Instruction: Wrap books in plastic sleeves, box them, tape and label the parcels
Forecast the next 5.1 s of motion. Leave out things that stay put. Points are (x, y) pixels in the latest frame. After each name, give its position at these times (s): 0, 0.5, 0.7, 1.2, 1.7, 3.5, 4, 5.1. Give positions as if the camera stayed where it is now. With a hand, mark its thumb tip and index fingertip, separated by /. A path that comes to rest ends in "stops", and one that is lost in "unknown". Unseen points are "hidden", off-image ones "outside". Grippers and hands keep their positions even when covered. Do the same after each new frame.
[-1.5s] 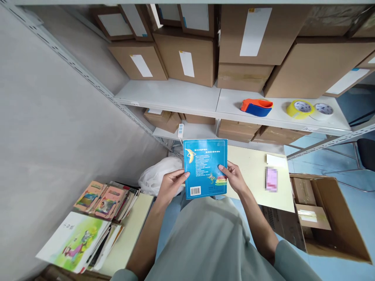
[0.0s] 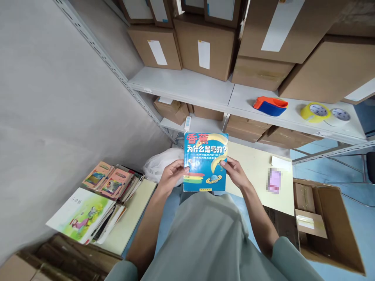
blue children's book: (205, 162) (208, 171) (210, 171) (206, 167) (203, 166) (206, 147) (193, 143) (187, 145)
left hand: (191, 167)/(190, 164) (184, 166)/(186, 166) (184, 165)/(187, 166) (192, 167)/(192, 159) (189, 156)/(181, 169) (200, 153)/(202, 148) (169, 165)/(171, 160) (135, 143)/(139, 136)
right hand: (221, 162)/(214, 159) (224, 171)/(218, 164) (226, 170)/(220, 163) (225, 161)/(221, 158) (220, 158)/(227, 170) (214, 154)/(216, 153) (191, 155)/(194, 162) (146, 144)/(156, 148)

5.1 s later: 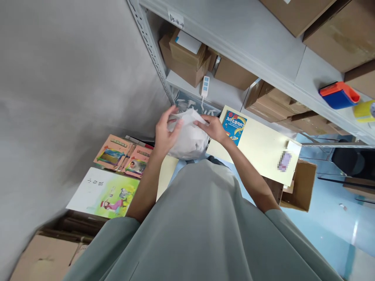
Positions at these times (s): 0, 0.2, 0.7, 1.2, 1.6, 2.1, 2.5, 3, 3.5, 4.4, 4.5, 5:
white plastic wrapping sheet: (187, 125) (190, 118) (199, 114) (196, 102) (197, 109) (194, 102) (194, 109) (173, 110) (182, 113) stops
translucent white plastic sleeve: hidden hidden hidden hidden hidden hidden hidden hidden hidden (192, 144) (192, 143) (197, 134)
left hand: (182, 120)/(177, 107) (179, 120)/(173, 104) (191, 123)/(188, 125) (194, 117)/(186, 121) (192, 116)/(188, 119) (180, 110)/(178, 109) (197, 128)/(200, 127) (162, 125)/(162, 124) (198, 143)/(190, 141) (185, 145)/(187, 139) (183, 145)/(184, 135) (177, 142)/(181, 131)
right hand: (192, 121)/(195, 125) (202, 112)/(201, 118) (220, 99)/(215, 103) unknown

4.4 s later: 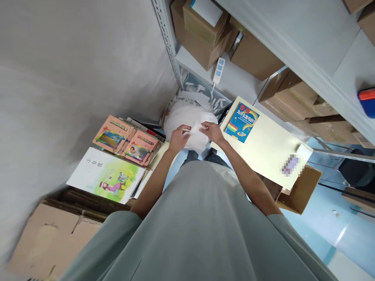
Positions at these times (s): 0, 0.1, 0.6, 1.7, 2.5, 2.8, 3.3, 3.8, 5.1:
translucent white plastic sleeve: (196, 136) (197, 134) (203, 126) (242, 120) (268, 136) (264, 147) (268, 146) (258, 144) (253, 146)
left hand: (189, 135)/(191, 129) (186, 135)/(189, 124) (180, 131)/(186, 120) (227, 109)/(229, 106) (265, 128)/(259, 125) (258, 130)/(258, 126) (265, 142)/(267, 135) (248, 149)/(248, 142) (243, 144)/(238, 130)
right hand: (199, 129)/(199, 125) (202, 125)/(202, 125) (225, 108)/(226, 108) (282, 126)/(272, 131) (290, 140)/(290, 135) (287, 156)/(285, 156) (288, 155)/(282, 157) (284, 147)/(279, 150) (262, 157)/(269, 151)

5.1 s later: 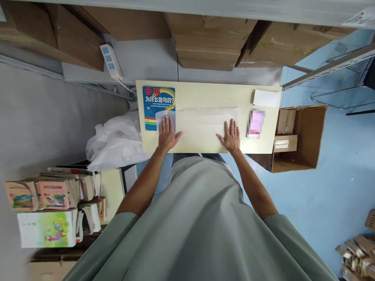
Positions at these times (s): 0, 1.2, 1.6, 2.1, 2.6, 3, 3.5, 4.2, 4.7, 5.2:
blue children's book: (159, 108) (159, 109) (124, 98) (196, 117) (214, 126) (213, 127) (208, 127) (208, 126) (208, 126) (198, 125)
translucent white plastic sleeve: (198, 128) (199, 127) (200, 129) (222, 125) (222, 125) (187, 128) (187, 128) (186, 127) (184, 127) (172, 128)
left hand: (183, 132)/(172, 118) (152, 118)/(147, 119) (118, 113)/(112, 117) (184, 125)/(179, 130) (205, 134)/(202, 135) (204, 133)/(199, 133) (200, 133)/(196, 134) (209, 135)/(202, 128) (217, 136)/(212, 136) (207, 141)/(205, 135)
right hand: (217, 134)/(225, 122) (176, 128)/(177, 128) (170, 125)/(175, 129) (211, 129)/(210, 127) (225, 134)/(223, 134) (234, 136)/(236, 134) (219, 135)/(219, 137) (222, 120)/(223, 118) (219, 114)/(221, 114) (213, 114)/(208, 109)

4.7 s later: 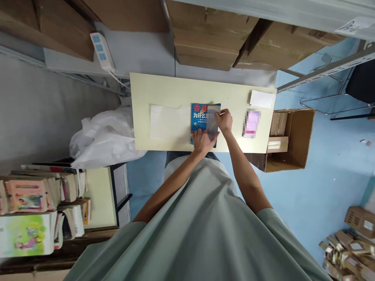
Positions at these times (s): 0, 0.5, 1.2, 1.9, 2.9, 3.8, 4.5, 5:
blue children's book: (205, 124) (198, 121) (172, 128) (172, 122) (159, 107) stops
translucent white plastic sleeve: (180, 124) (171, 124) (171, 126) (168, 124) (159, 107) (157, 104) stops
left hand: (214, 135)/(208, 134) (203, 139)/(202, 134) (173, 138)/(174, 140) (158, 133)/(154, 133) (142, 110)/(145, 110) (155, 168)/(156, 161) (89, 275)/(89, 263) (116, 272)/(96, 271)
right hand: (216, 113)/(218, 113) (211, 112)/(205, 107) (166, 110)/(168, 106) (170, 115)/(169, 107) (175, 109)/(176, 106) (158, 152)/(160, 150) (93, 259)/(103, 241) outside

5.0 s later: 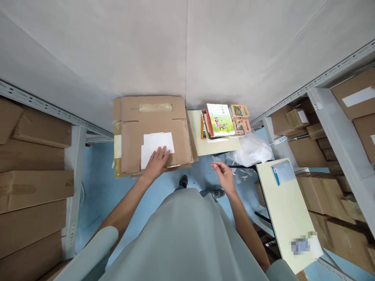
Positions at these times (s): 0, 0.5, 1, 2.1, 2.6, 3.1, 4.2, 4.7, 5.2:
flattened cardboard box with white label patches: hidden hidden hidden (60, 53) (226, 143) (287, 192) (320, 212) (311, 213) (324, 210)
left hand: (164, 167)/(170, 151) (165, 168)/(165, 150) (165, 169)/(167, 150) (27, 96)/(28, 94) (197, 130)/(188, 126) (284, 171)/(269, 158) (308, 182)/(306, 180) unknown
right hand: (215, 164)/(212, 164) (209, 167)/(207, 167) (204, 170)/(203, 170) (221, 156)/(217, 153) (275, 174)/(277, 165) (309, 237)/(301, 227) (332, 252)/(326, 245) (336, 259)/(328, 252) (339, 246)/(329, 239)

